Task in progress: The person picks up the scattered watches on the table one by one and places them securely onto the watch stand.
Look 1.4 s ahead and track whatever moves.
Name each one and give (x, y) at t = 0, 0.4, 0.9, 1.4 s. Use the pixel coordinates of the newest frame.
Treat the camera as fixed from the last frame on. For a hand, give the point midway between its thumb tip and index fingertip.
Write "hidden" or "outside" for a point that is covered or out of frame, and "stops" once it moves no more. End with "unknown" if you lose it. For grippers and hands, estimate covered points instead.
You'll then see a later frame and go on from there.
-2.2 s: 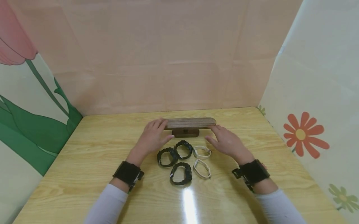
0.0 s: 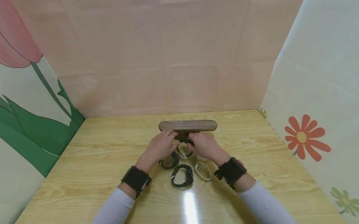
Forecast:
black sports watch with pale blue dial: (185, 148) (185, 140) (182, 136) (179, 135)
left hand: (187, 139) (187, 136) (187, 133) (183, 129)
right hand: (198, 144) (200, 137) (195, 136) (194, 135)

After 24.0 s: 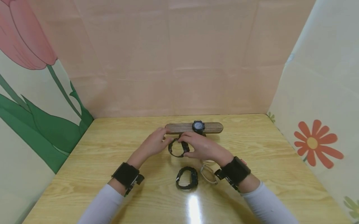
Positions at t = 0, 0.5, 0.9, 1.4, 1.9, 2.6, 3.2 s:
black sports watch with dark dial: (179, 147) (178, 148) (178, 147) (177, 145) (177, 140) stops
left hand: (181, 136) (183, 143) (183, 141) (182, 137) (182, 134) (182, 133) (186, 132)

